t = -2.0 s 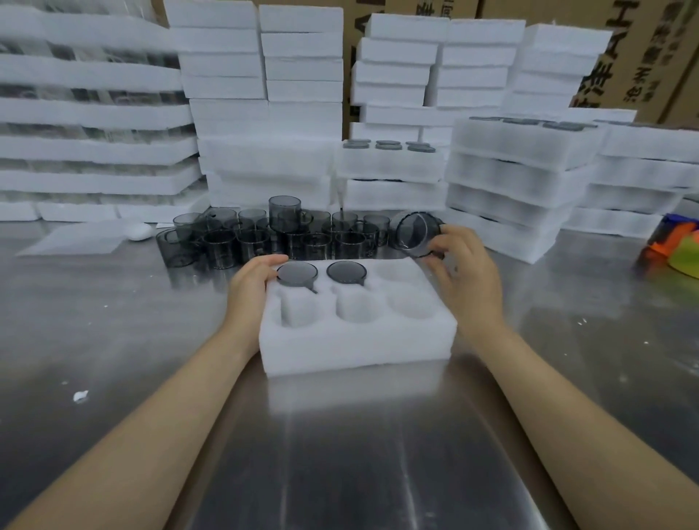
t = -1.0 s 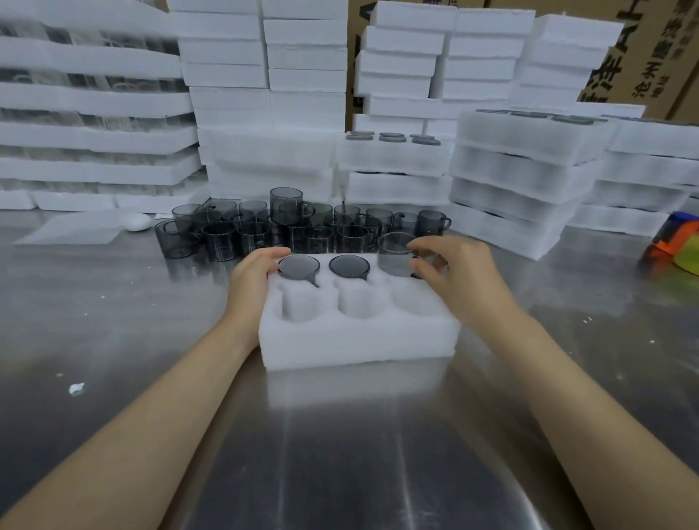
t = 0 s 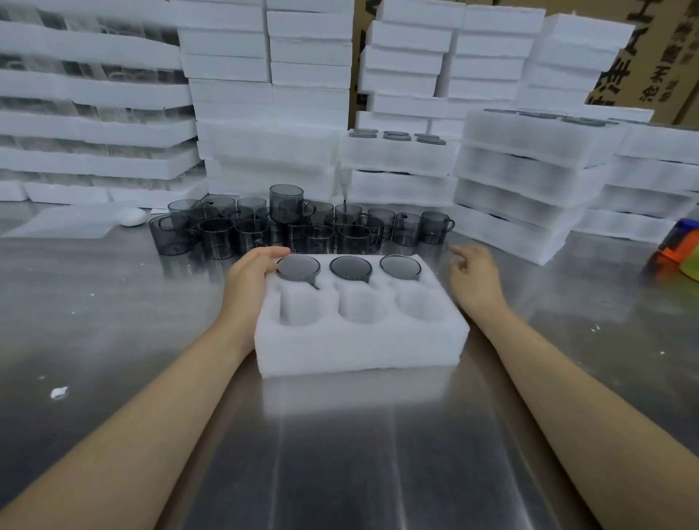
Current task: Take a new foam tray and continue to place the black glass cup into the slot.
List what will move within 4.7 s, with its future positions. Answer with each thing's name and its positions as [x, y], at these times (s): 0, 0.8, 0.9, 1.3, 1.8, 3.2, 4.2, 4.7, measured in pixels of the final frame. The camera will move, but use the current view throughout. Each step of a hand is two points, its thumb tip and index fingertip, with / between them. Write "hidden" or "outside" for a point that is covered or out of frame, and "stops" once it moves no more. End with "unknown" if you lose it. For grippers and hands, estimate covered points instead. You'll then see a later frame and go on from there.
black glass cup: [435, 227] [437, 228] [441, 228] [462, 227] [340, 275] [321, 304] stops
black glass cup: [355, 238] [355, 238] [355, 238] [355, 238] [355, 238] [355, 238] [364, 211] [403, 218]
left hand: [272, 264]/[289, 249] [274, 263]/[292, 250] [275, 264]/[293, 250] [278, 262]/[249, 253] [302, 268]/[289, 245] [297, 270]/[295, 248] [297, 271]/[304, 247] [297, 271]/[305, 250]
right hand: [458, 263]/[451, 247] [442, 235]/[452, 229] [444, 238]/[456, 231] [458, 230]/[478, 241] [329, 306]/[331, 238] [337, 268]/[319, 252] [377, 214]/[369, 218] [380, 240]/[410, 249]

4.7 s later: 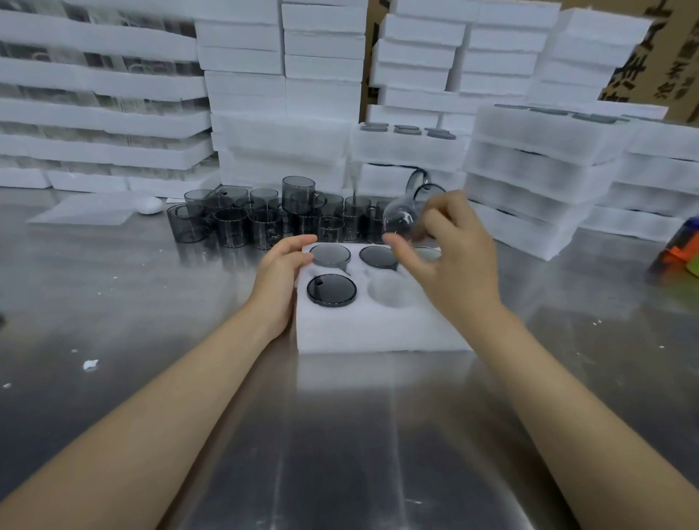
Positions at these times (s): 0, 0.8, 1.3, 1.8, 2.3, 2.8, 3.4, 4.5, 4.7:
black glass cup: [413, 210] [396, 247] [389, 271] [392, 281] [390, 289] stops
black glass cup: [415, 221] [415, 221] [415, 221] [415, 221] [415, 221] [415, 221] [415, 223] [405, 242] [400, 247]
left hand: [309, 260]/[317, 239] [311, 257]/[319, 240] [310, 257]/[321, 242] [310, 256]/[321, 241] [311, 257]/[322, 243] [308, 257]/[323, 243] [307, 258]/[322, 242] [312, 255]/[326, 242] [329, 251]/[342, 220]
right hand: [390, 230]/[419, 240] [381, 269]/[398, 216] [369, 282]/[371, 232] [377, 281]/[362, 234] [354, 288]/[356, 259] [477, 202]/[459, 207] [413, 235]/[419, 215] [394, 268]/[415, 208] [387, 279]/[410, 214]

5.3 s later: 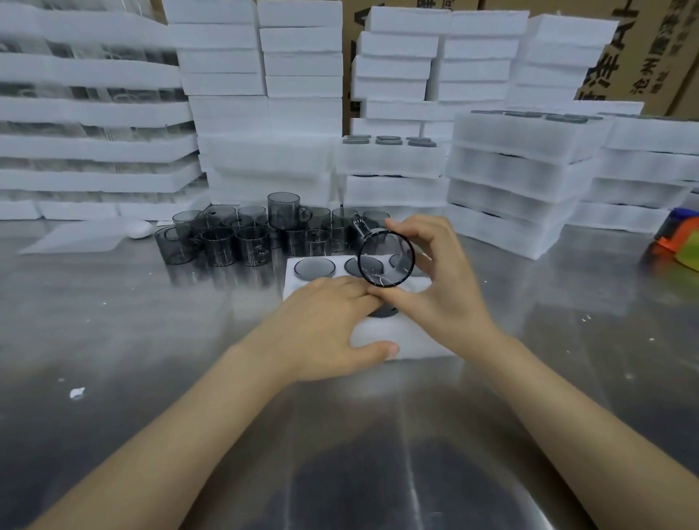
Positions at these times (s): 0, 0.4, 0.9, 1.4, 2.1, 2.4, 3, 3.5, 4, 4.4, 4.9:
black glass cup: [386, 256] [386, 257] [373, 272] [425, 239] [433, 282] [434, 285] [433, 289] [428, 293] [428, 297] stops
left hand: [397, 341]/[392, 299] [400, 287]/[371, 244] [391, 301]/[379, 265] [320, 226]/[327, 231] [296, 265]/[302, 254] [297, 265]/[304, 254] [296, 268]/[306, 256] stops
right hand: [372, 282]/[395, 226] [372, 277]/[397, 222] [363, 294]/[382, 235] [408, 260]/[432, 206] [423, 291]/[413, 258] [421, 294]/[406, 262] [420, 306]/[405, 269] [385, 288]/[382, 255] [393, 259]/[377, 247] [415, 282]/[407, 274] [410, 286]/[407, 286]

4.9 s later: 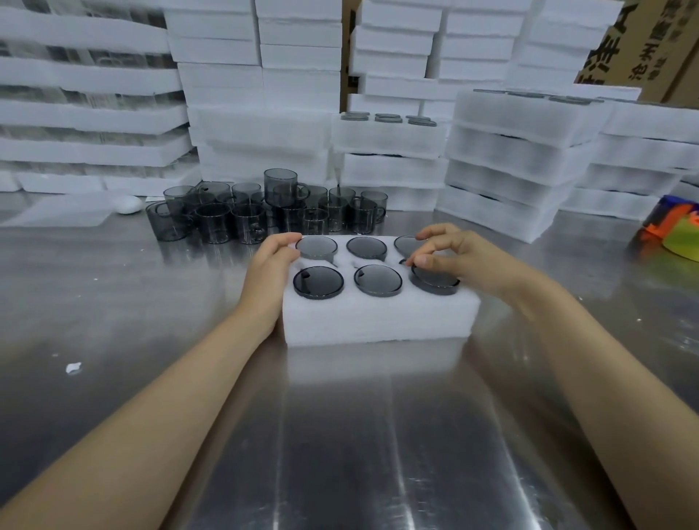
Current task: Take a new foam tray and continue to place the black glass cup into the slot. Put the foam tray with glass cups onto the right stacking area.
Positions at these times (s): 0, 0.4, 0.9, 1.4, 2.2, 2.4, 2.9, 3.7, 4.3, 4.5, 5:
white foam tray: [378, 292] [378, 292] [356, 242] [354, 245] [354, 241] [354, 241] [354, 236] [357, 237] [353, 235] [362, 220] [390, 67]
black glass cup: [412, 246] [412, 246] [409, 197] [411, 207] [409, 202] [410, 203] [405, 200] [411, 202] [401, 198] [403, 183] [427, 28]
black glass cup: [318, 282] [318, 282] [291, 272] [293, 273] [296, 268] [297, 270] [300, 262] [301, 261] [301, 255] [313, 236] [347, 57]
black glass cup: [378, 280] [378, 280] [356, 267] [353, 272] [355, 268] [356, 268] [356, 261] [358, 264] [356, 252] [367, 233] [389, 52]
black glass cup: [435, 278] [435, 280] [418, 264] [413, 272] [410, 267] [411, 267] [410, 260] [413, 263] [415, 239] [416, 231] [438, 51]
left hand: [295, 251]/[306, 236] [294, 255]/[306, 238] [266, 206]/[259, 175] [285, 213]/[291, 211] [286, 213]/[292, 210] [316, 259]/[303, 223] [310, 233]/[303, 224] [344, 253]/[273, 202] [297, 229]/[288, 224] [279, 210]/[287, 218] [290, 243]/[313, 245]
right hand: [411, 265]/[408, 265] [410, 266]/[404, 251] [415, 228]/[426, 181] [406, 252]/[411, 209] [390, 284]/[399, 220] [392, 283]/[400, 220] [408, 239]/[403, 218] [384, 273]/[409, 217] [353, 285]/[370, 267] [367, 273]/[378, 256] [397, 79]/[398, 63]

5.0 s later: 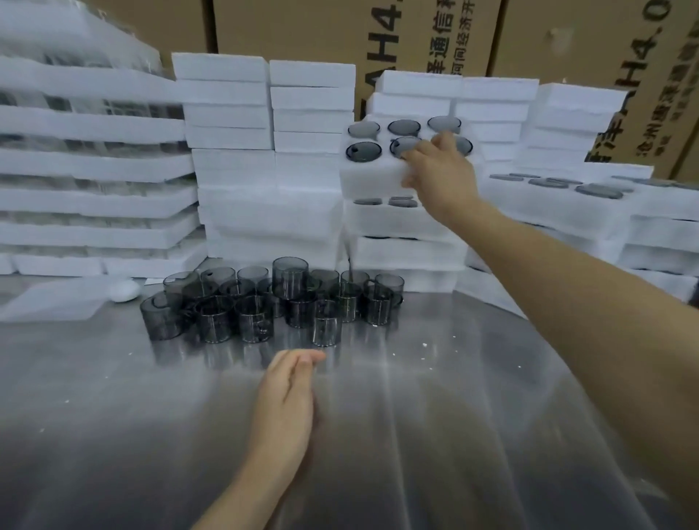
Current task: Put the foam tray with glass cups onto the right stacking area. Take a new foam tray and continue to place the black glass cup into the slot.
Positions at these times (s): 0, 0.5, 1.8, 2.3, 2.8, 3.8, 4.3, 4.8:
white foam tray: [406, 160] [407, 190] stops
white foam tray: [271, 210] [271, 210] [361, 400] [365, 417] [390, 432] [404, 489] stops
black glass cup: [378, 306] [378, 306] [378, 306] [384, 307] [493, 306] [334, 350] [330, 370] [335, 371]
left hand: [299, 354]/[326, 358] [304, 359]/[328, 366] [262, 369]/[273, 334] [272, 378]/[294, 337] [294, 376]/[302, 347] [308, 374]/[316, 333] [292, 354]/[322, 348] [327, 352]/[326, 338]
right hand: [415, 171]/[414, 155] [328, 182]/[326, 157] [440, 316]/[431, 306] [382, 319]/[388, 304] [473, 314]/[476, 310] [321, 382]/[328, 320] [323, 365]/[334, 339] [331, 381]/[337, 321]

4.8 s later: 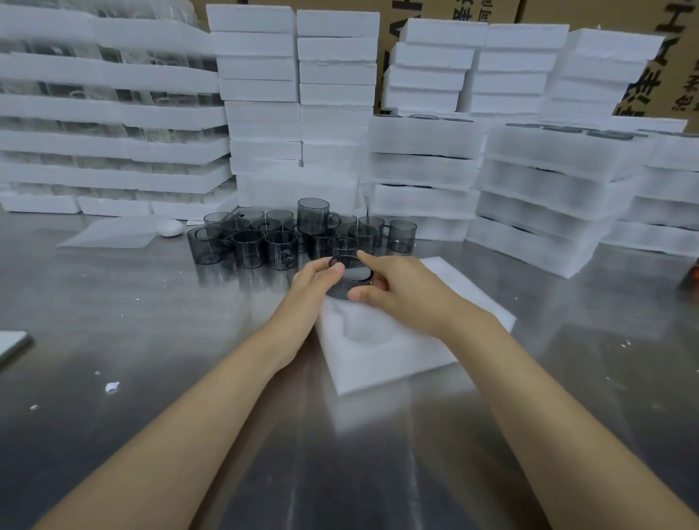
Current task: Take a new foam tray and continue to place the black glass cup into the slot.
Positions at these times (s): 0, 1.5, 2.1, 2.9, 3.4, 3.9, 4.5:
black glass cup: [349, 278] [339, 291] [333, 287] [330, 285] [331, 281] [331, 281] hidden
black glass cup: [401, 236] [401, 236] [414, 232] [478, 261] [416, 238] [397, 263] [366, 286]
left hand: [343, 263]/[343, 257] [348, 320]/[367, 273] [342, 315]/[362, 270] [340, 314]/[351, 277] [360, 296]/[362, 237] [361, 290]/[357, 240] [365, 276]/[370, 261]
right hand: [346, 286]/[352, 242] [426, 252]/[425, 232] [411, 246]/[423, 238] [498, 274]/[482, 246] [398, 271]/[428, 214] [382, 291]/[406, 238] [366, 307]/[367, 256]

